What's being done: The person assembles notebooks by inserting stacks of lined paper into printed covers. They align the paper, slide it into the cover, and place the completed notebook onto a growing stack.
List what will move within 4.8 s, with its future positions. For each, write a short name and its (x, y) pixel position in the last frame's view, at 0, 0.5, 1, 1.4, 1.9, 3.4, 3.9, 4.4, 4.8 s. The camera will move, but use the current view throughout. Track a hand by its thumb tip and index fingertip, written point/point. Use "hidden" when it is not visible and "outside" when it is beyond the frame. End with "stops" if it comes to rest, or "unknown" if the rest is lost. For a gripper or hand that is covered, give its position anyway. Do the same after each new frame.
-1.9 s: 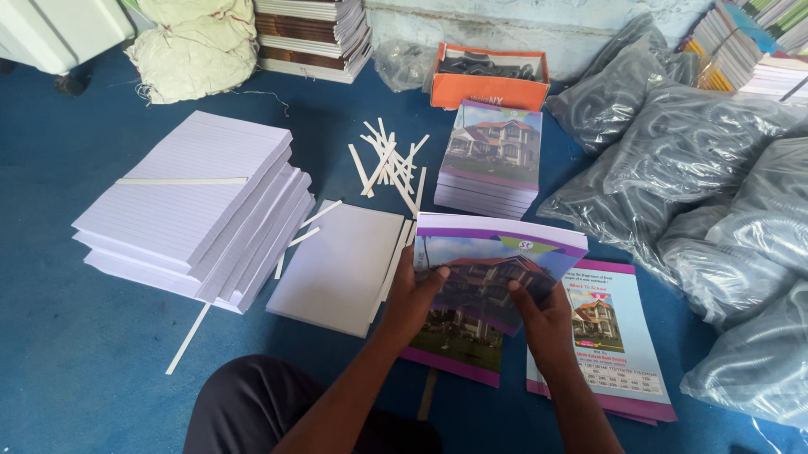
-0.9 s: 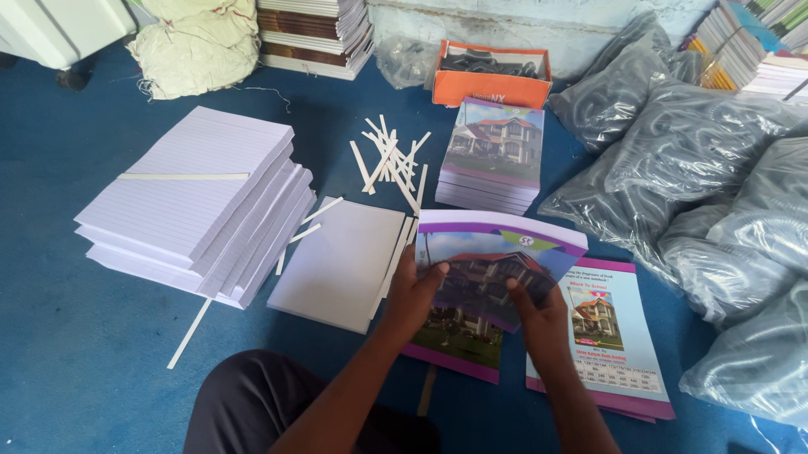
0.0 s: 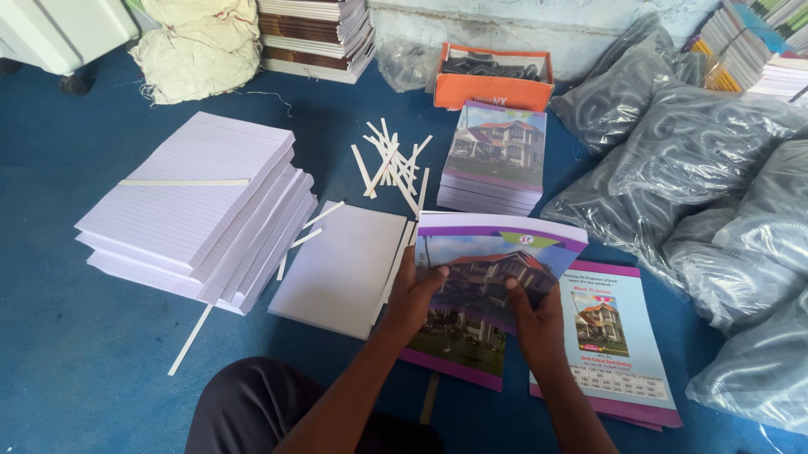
notebook with house cover: (490, 270) (490, 271) (488, 271) (487, 268) (489, 268) (492, 268) (493, 266) (493, 242) (501, 202)
left hand: (441, 271)/(434, 247) (438, 274)/(428, 253) (427, 278)/(418, 253) (428, 276)/(420, 258) (428, 276)/(421, 260) (422, 284)/(417, 272) (423, 284)/(416, 270) (433, 263)/(422, 259) (444, 208)/(442, 208)
right hand: (512, 283)/(520, 270) (526, 296)/(527, 284) (529, 300)/(527, 287) (529, 300)/(527, 287) (531, 306)/(531, 289) (526, 317)/(525, 304) (523, 318)/(522, 304) (531, 309)/(530, 296) (549, 257)/(542, 254)

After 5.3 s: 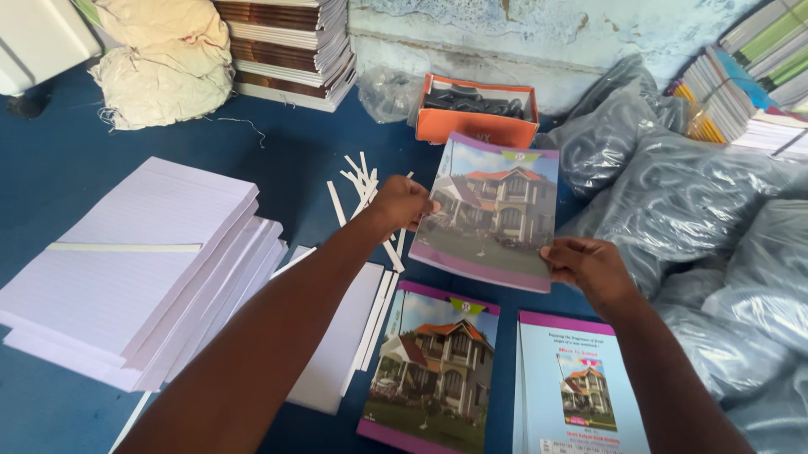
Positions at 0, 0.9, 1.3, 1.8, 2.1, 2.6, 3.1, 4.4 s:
notebook with house cover: (491, 209) (484, 179) (482, 183) (480, 187) stops
left hand: (437, 205)/(431, 205) (439, 180)/(435, 183) (438, 186)/(435, 186) (437, 187)/(433, 184) (435, 188)/(432, 187) (434, 187)/(432, 188) (433, 189)/(429, 192) (443, 185)/(426, 191)
right hand: (549, 251)/(542, 252) (535, 214)/(532, 215) (529, 219)/(526, 222) (528, 220)/(524, 224) (525, 221)/(521, 226) (524, 220)/(521, 225) (522, 219)/(520, 224) (518, 203)/(512, 220)

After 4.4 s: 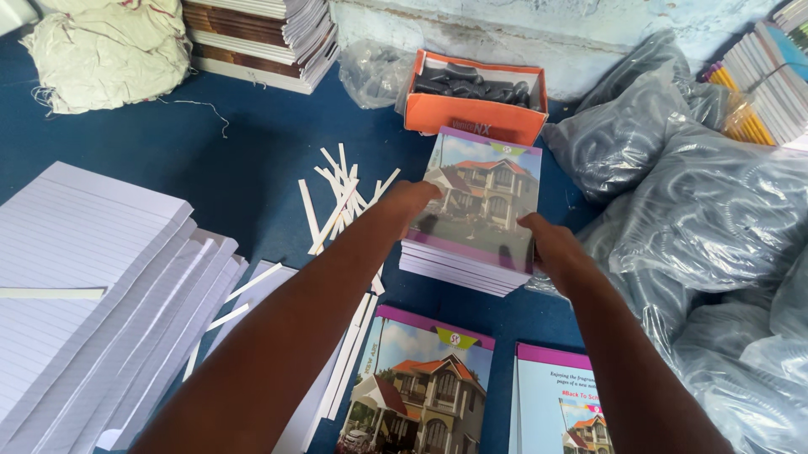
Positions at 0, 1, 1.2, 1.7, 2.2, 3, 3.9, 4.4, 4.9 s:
white paper strip: (43, 293) (43, 293) (43, 293) (43, 293) (43, 293) (43, 293) (43, 293) (43, 293) (78, 246)
left hand: (439, 191)/(419, 194) (439, 168)/(446, 187) (412, 176)/(400, 191) (388, 277)/(379, 273) outside/(386, 404) outside/(392, 450) (294, 408)/(274, 350) (175, 359)/(118, 292) (174, 366)/(128, 303)
right hand: (526, 218)/(517, 234) (538, 211)/(519, 230) (558, 221)/(561, 241) (564, 295)/(556, 289) (459, 436)/(474, 400) outside/(448, 445) outside/(433, 452) stops

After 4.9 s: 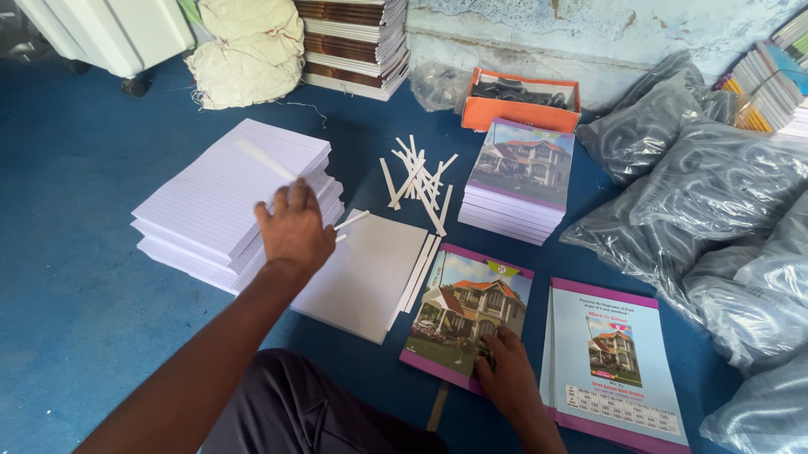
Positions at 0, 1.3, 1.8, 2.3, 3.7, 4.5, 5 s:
white paper strip: (266, 160) (424, 275) stops
left hand: (325, 232)/(302, 189) (383, 342)/(402, 325) (356, 288)/(363, 270) (289, 258)/(288, 237) (246, 253)/(257, 235) (219, 252)/(226, 245) (175, 240)/(201, 243)

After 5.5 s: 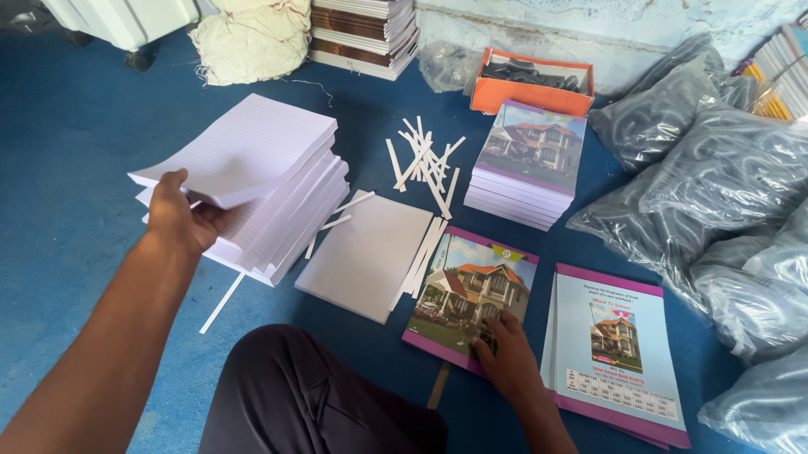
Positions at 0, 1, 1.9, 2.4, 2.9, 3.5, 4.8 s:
bundle of lined paper: (240, 154) (234, 151) (362, 205) (440, 273) (459, 290) (464, 299) (475, 311)
left hand: (181, 174)/(204, 189) (207, 170)/(211, 178) (336, 244)/(330, 235) (418, 307)/(408, 288) (437, 321)/(428, 309) (434, 327)/(430, 322) (430, 311)/(423, 315)
right hand: (476, 339)/(490, 318) (476, 339)/(488, 320) (479, 322)/(491, 305) (501, 301)/(482, 305) (491, 316)/(489, 313) (495, 327)/(498, 323) (514, 332)/(511, 333)

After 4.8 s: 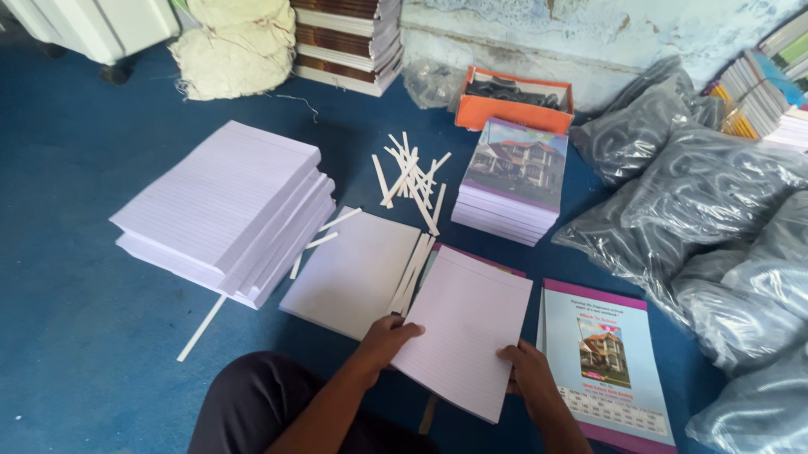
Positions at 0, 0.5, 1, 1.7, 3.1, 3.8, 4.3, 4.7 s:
bundle of lined paper: (463, 329) (466, 329) (467, 330) (466, 328) (456, 291) (463, 307) (459, 315) (451, 329)
printed house cover sheet: hidden hidden hidden hidden (492, 382) (549, 310) (586, 302) (479, 316)
left hand: (418, 330)/(411, 333) (424, 340)/(409, 324) (431, 316)/(420, 321) (434, 337)/(420, 314) (424, 316)/(411, 292) (431, 327)/(421, 301) (428, 332)/(418, 308) (425, 333)/(417, 311)
right hand: (502, 350)/(499, 350) (502, 343)/(506, 355) (499, 348)/(507, 353) (500, 345)/(506, 344) (507, 363)/(521, 363) (582, 341)/(583, 342) (630, 346)/(627, 348) (528, 347)/(527, 352)

